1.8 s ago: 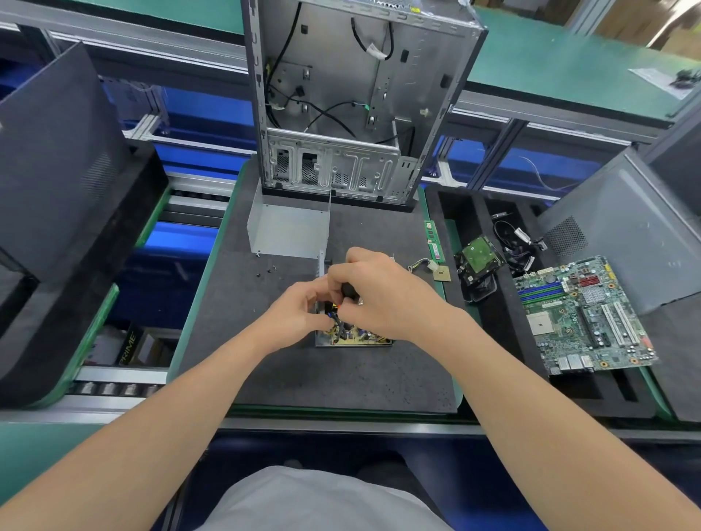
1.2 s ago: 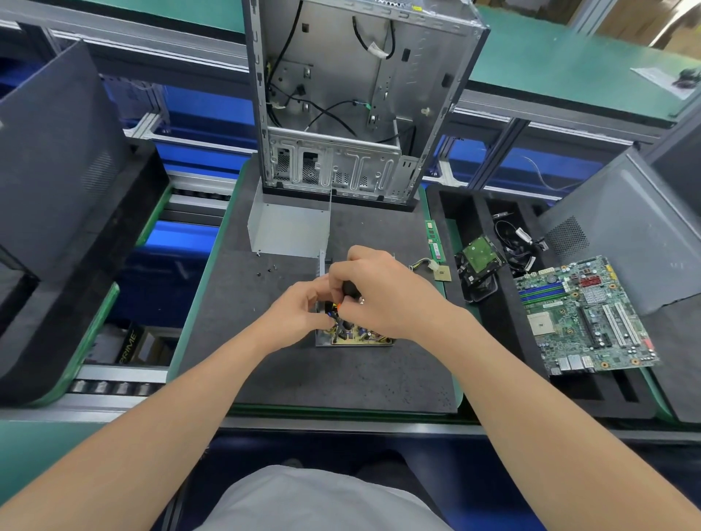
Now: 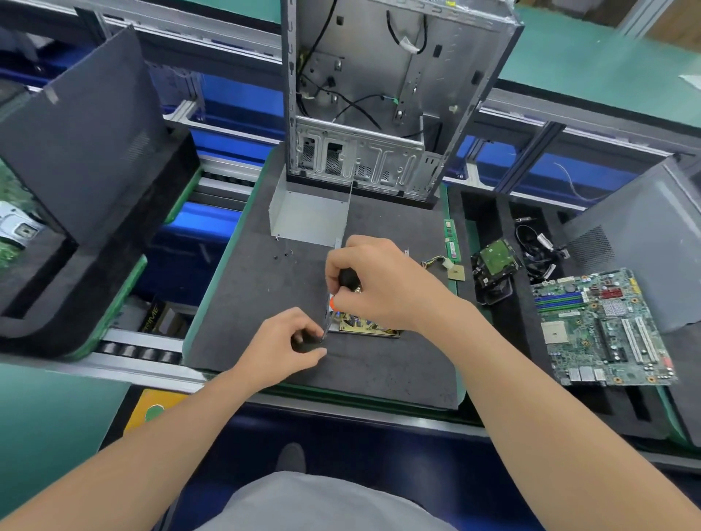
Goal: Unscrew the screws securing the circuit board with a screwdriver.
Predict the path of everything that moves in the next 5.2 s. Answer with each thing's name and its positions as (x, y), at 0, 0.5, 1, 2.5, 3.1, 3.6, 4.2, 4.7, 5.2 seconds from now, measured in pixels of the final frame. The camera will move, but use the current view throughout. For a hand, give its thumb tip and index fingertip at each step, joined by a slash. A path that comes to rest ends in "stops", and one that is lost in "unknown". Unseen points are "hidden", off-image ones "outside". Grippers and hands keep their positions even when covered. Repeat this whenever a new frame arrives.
orange and black screwdriver: (342, 287) (344, 284) (337, 277) (432, 288) (459, 285) (474, 290) (491, 310) (501, 319) (503, 329)
open power supply unit with circuit board and fan: (365, 307) (365, 307) (365, 307) (365, 307) (371, 286) (373, 286) (377, 289) (373, 296) (373, 298)
left hand: (324, 353)/(322, 342) (326, 344)/(324, 333) (311, 326)/(309, 326) (380, 302)/(411, 304) (408, 335)/(394, 322) (410, 337)/(399, 326) (418, 337)/(401, 326) (434, 338)/(426, 336) (421, 349)/(420, 347)
right hand: (342, 291)/(336, 292) (347, 284)/(339, 284) (338, 278)/(332, 279) (424, 295)/(421, 293) (452, 288)/(449, 287) (464, 292)/(467, 291) (483, 308)/(491, 311) (495, 317)/(498, 320) (498, 325)/(500, 326)

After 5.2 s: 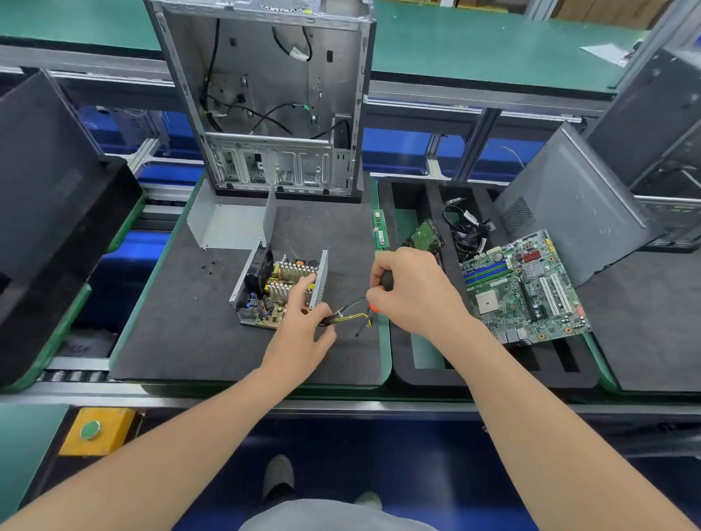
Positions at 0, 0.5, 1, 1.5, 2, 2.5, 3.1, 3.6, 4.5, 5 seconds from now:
orange and black screwdriver: (380, 294) (362, 296) (333, 281) (312, 265) (295, 273) (294, 277) (292, 275) (294, 275) (287, 278) (290, 293)
left hand: (333, 330)/(329, 327) (318, 331)/(316, 327) (307, 301)/(301, 294) (304, 289)/(302, 287) (294, 287)/(303, 289) (300, 287)/(307, 286) (304, 291)/(301, 286) (298, 302)/(298, 292) (299, 311)/(302, 299) (307, 314)/(308, 281)
right hand: (377, 292)/(376, 292) (359, 293)/(358, 294) (327, 284)/(326, 282) (300, 274)/(299, 274) (286, 279)/(285, 278) (289, 285)/(283, 284) (287, 281)/(285, 277) (287, 281)/(286, 277) (284, 285)/(287, 278) (283, 253)/(303, 260)

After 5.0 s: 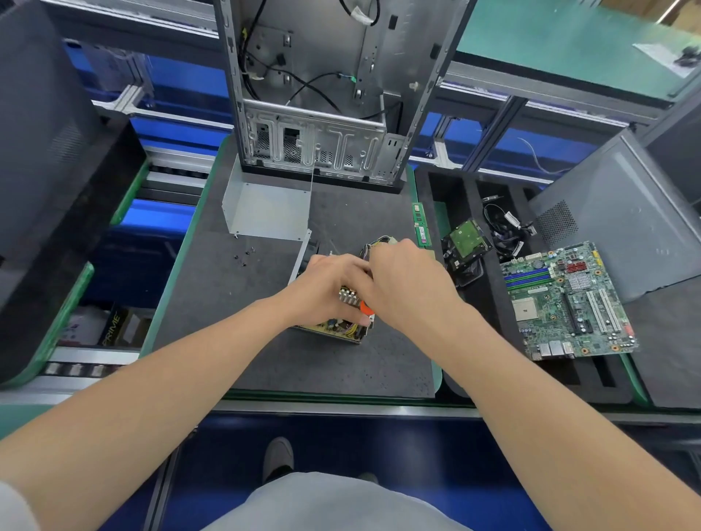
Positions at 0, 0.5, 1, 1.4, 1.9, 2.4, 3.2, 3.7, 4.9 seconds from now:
orange and black screwdriver: (367, 307) (378, 297) (376, 276) (376, 296) (373, 287) (369, 285) (371, 291) (378, 294) (374, 290)
left hand: (370, 325)/(379, 291) (372, 319)/(365, 309) (381, 316)/(377, 304) (375, 315)/(361, 315) (377, 312)/(369, 310) (376, 312)/(383, 308) (384, 317)/(388, 304) (379, 316)/(376, 311) (383, 317)/(377, 308)
right hand: (359, 260)/(382, 271) (403, 295)/(372, 312) (362, 277)/(387, 273) (371, 306)/(360, 309) (372, 300)/(368, 292) (361, 263)/(382, 269) (359, 268)/(387, 273) (362, 308)/(367, 296) (372, 294)/(370, 286)

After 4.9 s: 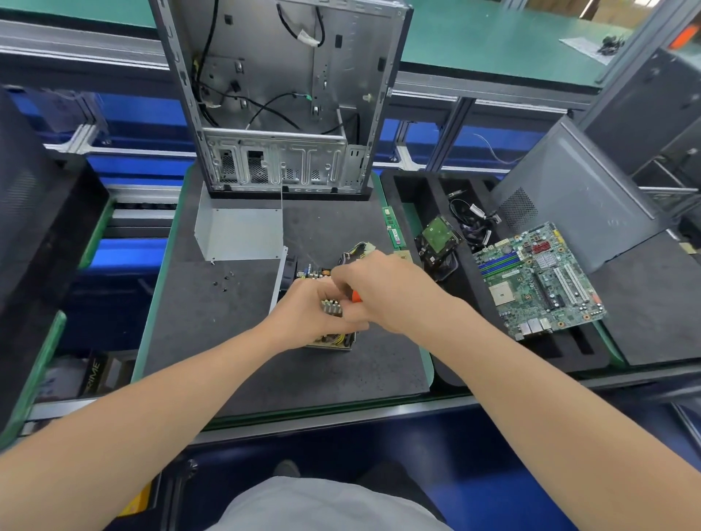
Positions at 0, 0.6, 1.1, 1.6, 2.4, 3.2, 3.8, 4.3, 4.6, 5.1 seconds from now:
orange and black screwdriver: (355, 296) (346, 292) (355, 305) (352, 290) (352, 286) (351, 289) (351, 287) (356, 283) stops
left hand: (368, 320)/(361, 313) (365, 324)/(365, 322) (362, 323)/(354, 321) (363, 315)/(358, 309) (366, 316)/(361, 302) (364, 314)/(360, 308) (368, 320)/(365, 310) (324, 324)/(356, 302) (336, 345)/(344, 329) (342, 342)/(337, 342)
right hand: (354, 299)/(351, 291) (336, 280)/(355, 280) (362, 312)/(348, 314) (352, 300)/(343, 290) (343, 288)/(347, 282) (341, 300)/(345, 291) (331, 283)/(352, 275) (347, 298)/(348, 290) (347, 292)/(349, 283) (350, 289)/(351, 280)

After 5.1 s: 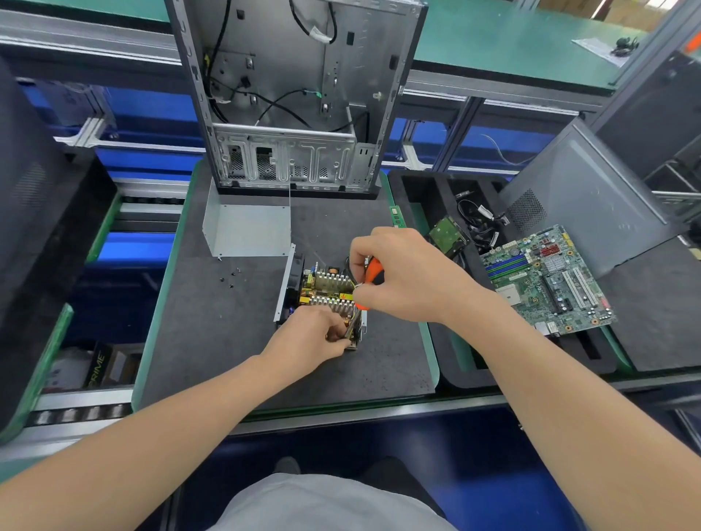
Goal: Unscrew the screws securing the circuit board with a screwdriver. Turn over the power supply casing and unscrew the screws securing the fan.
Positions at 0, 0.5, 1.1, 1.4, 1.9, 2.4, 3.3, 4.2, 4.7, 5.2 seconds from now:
orange and black screwdriver: (370, 279) (371, 225) (319, 238) (313, 235) (360, 221) (361, 237) (339, 227) (343, 212) (378, 184) (374, 157)
open power supply unit with circuit board and fan: (322, 301) (322, 301) (322, 301) (322, 301) (322, 299) (334, 307) (368, 304) (370, 280) stops
left hand: (348, 341)/(343, 341) (321, 255)/(314, 259) (262, 291)/(257, 290) (260, 297)/(256, 293) (291, 257)/(295, 239) (291, 283)/(297, 264) (343, 267)/(324, 279) (330, 245)/(337, 238) (333, 240)/(340, 253) (334, 244)/(343, 254)
right hand: (359, 289)/(361, 280) (369, 230)/(378, 216) (336, 246)/(336, 238) (331, 242)/(331, 234) (374, 234)/(366, 235) (361, 248)/(361, 261) (342, 252)/(352, 247) (346, 220)/(358, 219) (375, 179)/(380, 177) (362, 137)/(380, 153)

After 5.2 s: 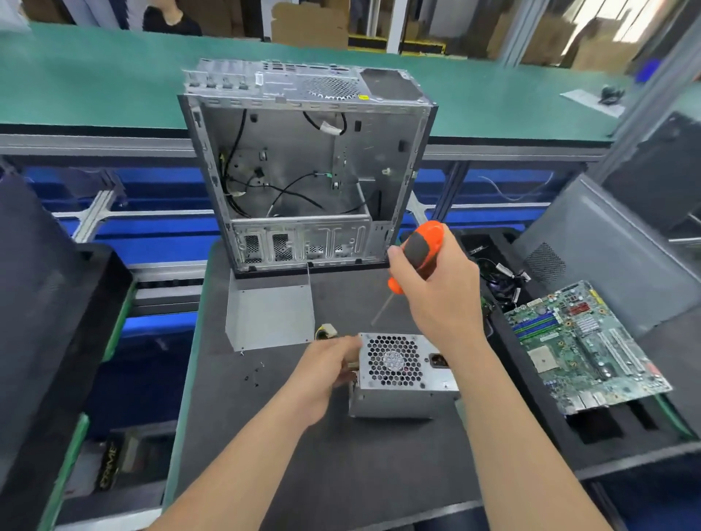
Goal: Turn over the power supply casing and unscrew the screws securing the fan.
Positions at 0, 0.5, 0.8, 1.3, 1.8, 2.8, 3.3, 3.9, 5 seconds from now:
orange and black screwdriver: (406, 268) (407, 274) (408, 272) (413, 271) (419, 272) (416, 270) (404, 272) (392, 268) (393, 275)
left hand: (364, 341)/(373, 348) (360, 345)/(385, 349) (356, 345)/(373, 355) (354, 343)/(358, 357) (356, 341)/(380, 330) (354, 342)/(377, 333) (355, 342)/(376, 331) (355, 338)/(367, 349) (357, 334)/(371, 341)
right hand: (393, 249)/(412, 262) (392, 259)/(412, 270) (394, 257)/(410, 267) (400, 256)/(415, 267) (408, 253)/(423, 267) (406, 253)/(419, 265) (388, 268)/(404, 260) (380, 276)/(391, 240) (357, 231)/(416, 244)

